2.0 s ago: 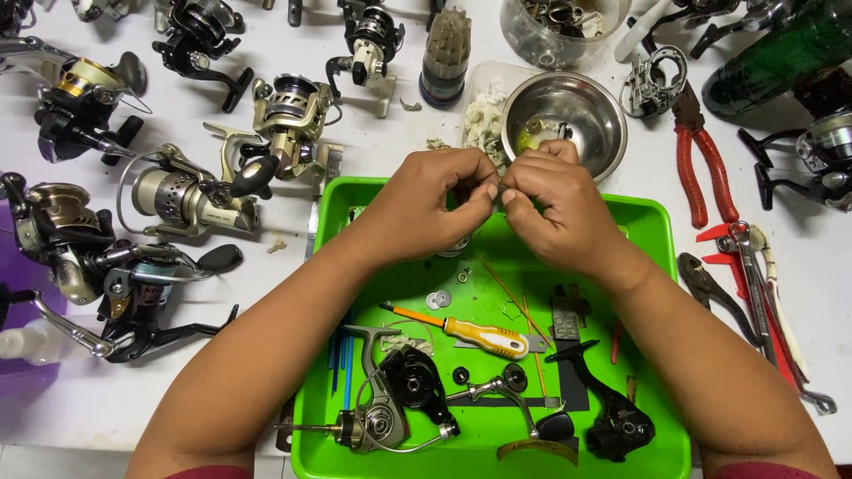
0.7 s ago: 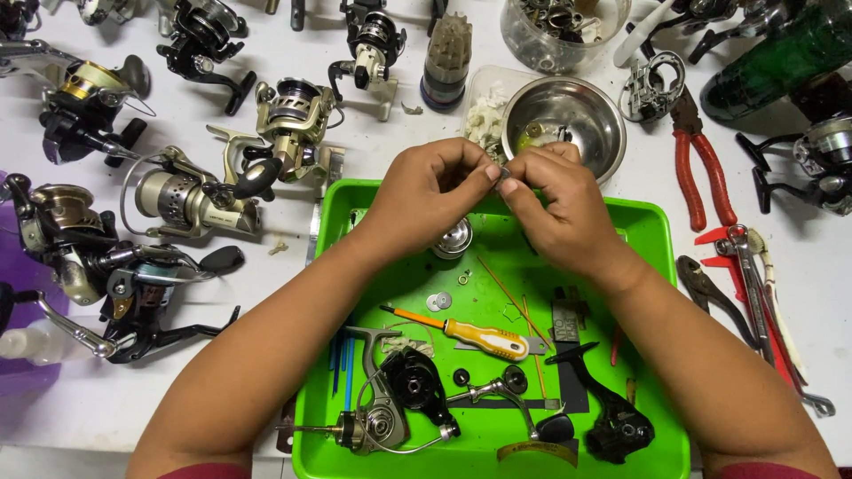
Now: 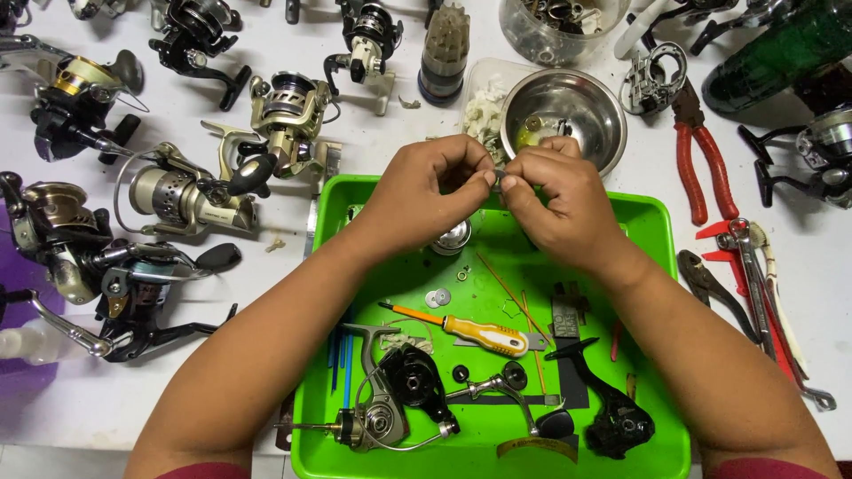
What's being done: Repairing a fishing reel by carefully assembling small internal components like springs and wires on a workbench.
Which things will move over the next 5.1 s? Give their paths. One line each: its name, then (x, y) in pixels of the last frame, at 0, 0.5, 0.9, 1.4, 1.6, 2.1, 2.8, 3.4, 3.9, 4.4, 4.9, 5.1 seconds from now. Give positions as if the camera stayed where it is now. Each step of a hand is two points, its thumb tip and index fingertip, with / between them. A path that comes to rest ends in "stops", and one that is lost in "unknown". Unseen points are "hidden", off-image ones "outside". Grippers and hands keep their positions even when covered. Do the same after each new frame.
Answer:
small dark gray reel part: (498, 178) (498, 182) (506, 178) (521, 160) (512, 166) (509, 164) stops
left hand: (488, 176)/(490, 184) (488, 175)/(488, 187) (491, 175)/(493, 188) (510, 163)/(514, 170) (503, 163)/(503, 175) (497, 162)/(497, 178) (498, 163)/(498, 179) (496, 165)/(498, 179) (497, 156)/(498, 171) (498, 155)/(501, 165) stops
right hand: (503, 177)/(507, 200) (502, 181)/(507, 204) (510, 179)/(513, 199) (532, 159)/(529, 185) (520, 167)/(518, 188) (513, 170)/(513, 191) (512, 173)/(510, 192) (515, 165)/(514, 187) (516, 162)/(513, 183) (515, 157)/(504, 180) stops

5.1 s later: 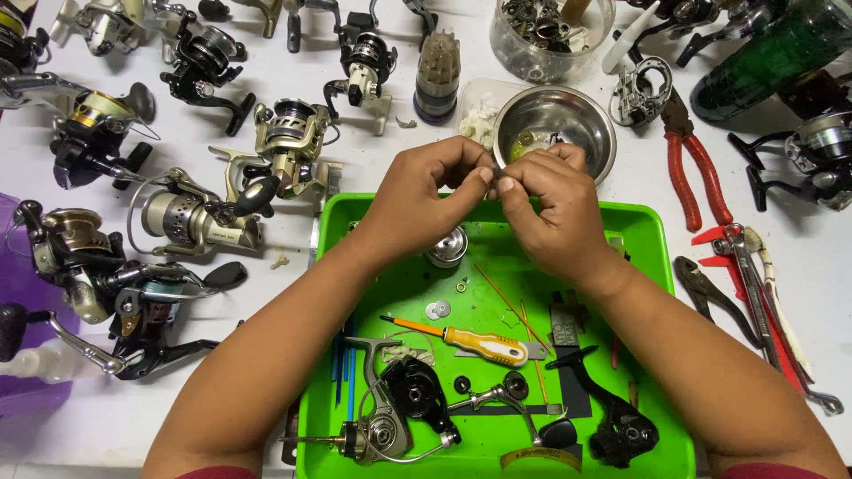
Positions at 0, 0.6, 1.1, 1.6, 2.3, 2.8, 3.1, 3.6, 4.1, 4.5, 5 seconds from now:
left hand: (487, 171)/(494, 179) (484, 174)/(489, 184) (487, 182)/(491, 194) (478, 162)/(486, 170) (486, 174)/(487, 177) (486, 176)/(486, 183) (487, 176)/(490, 186) (488, 177)/(487, 194) (489, 177)/(485, 194) (487, 166)/(488, 182) (487, 170)/(483, 187)
right hand: (502, 175)/(496, 199) (500, 179)/(501, 206) (504, 184)/(508, 206) (504, 168)/(503, 186) (504, 167)/(501, 177) (498, 178)/(504, 197) (504, 178)/(508, 202) (497, 191)/(508, 210) (500, 188)/(509, 209) (502, 178)/(504, 196) (495, 187)/(502, 209)

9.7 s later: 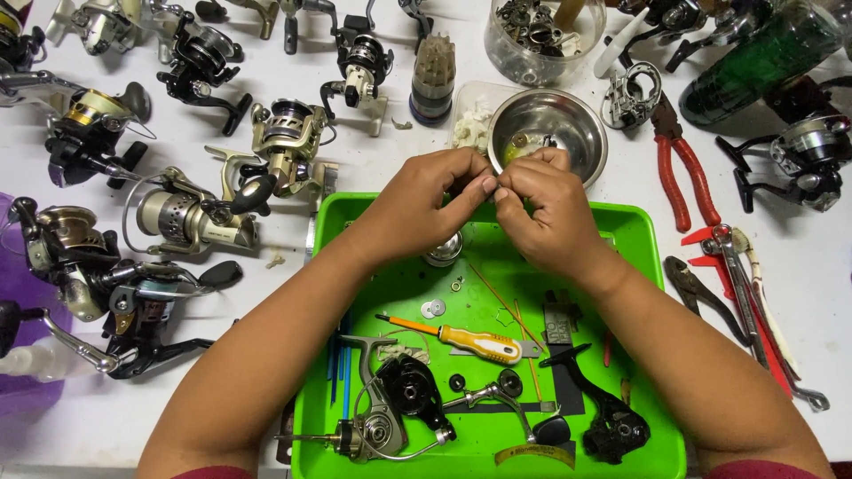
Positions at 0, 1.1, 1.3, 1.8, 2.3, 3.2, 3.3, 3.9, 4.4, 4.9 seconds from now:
right hand: (497, 187)/(505, 211) (502, 179)/(505, 200) (497, 181)/(502, 201) (500, 179)/(506, 199) (502, 180)/(503, 202) (496, 181)/(501, 202) (498, 179)/(501, 201) (494, 171)/(498, 192) (496, 182)/(511, 210) (498, 172)/(499, 196)

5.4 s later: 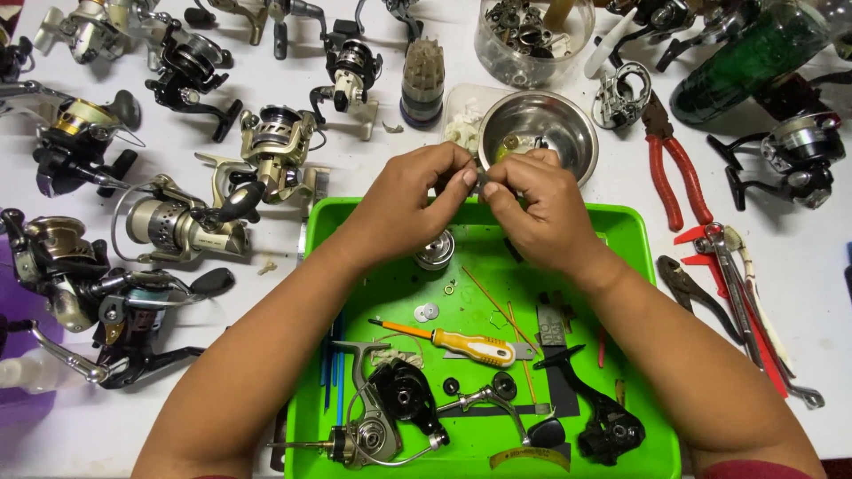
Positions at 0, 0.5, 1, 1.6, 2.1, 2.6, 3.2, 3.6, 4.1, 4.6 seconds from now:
left hand: (471, 170)/(472, 184) (474, 186)/(471, 204) (477, 180)/(475, 191) (472, 175)/(473, 184) stops

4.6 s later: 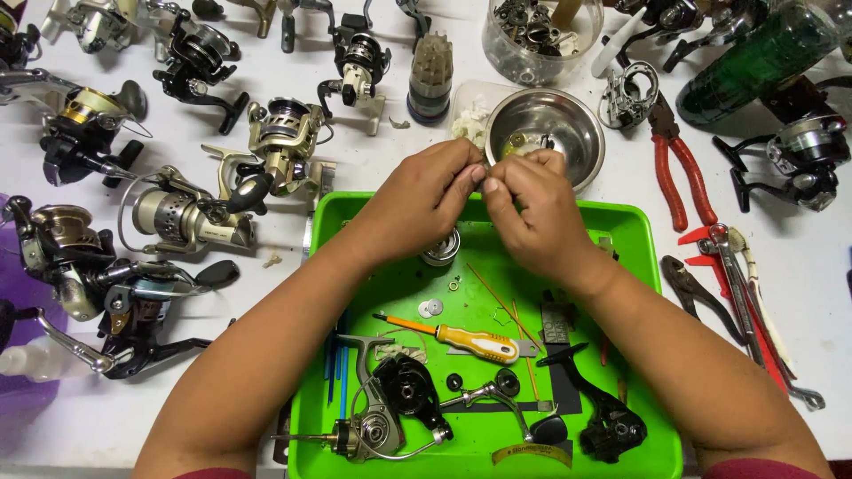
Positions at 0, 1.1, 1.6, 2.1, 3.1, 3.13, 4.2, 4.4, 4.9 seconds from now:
right hand: (487, 182)/(489, 198) (494, 166)/(494, 170) (487, 176)/(491, 192) (486, 183)/(496, 203) (487, 178)/(485, 187) (488, 177)/(486, 188) (488, 173)/(485, 191) (487, 177)/(488, 201) (491, 183)/(498, 207)

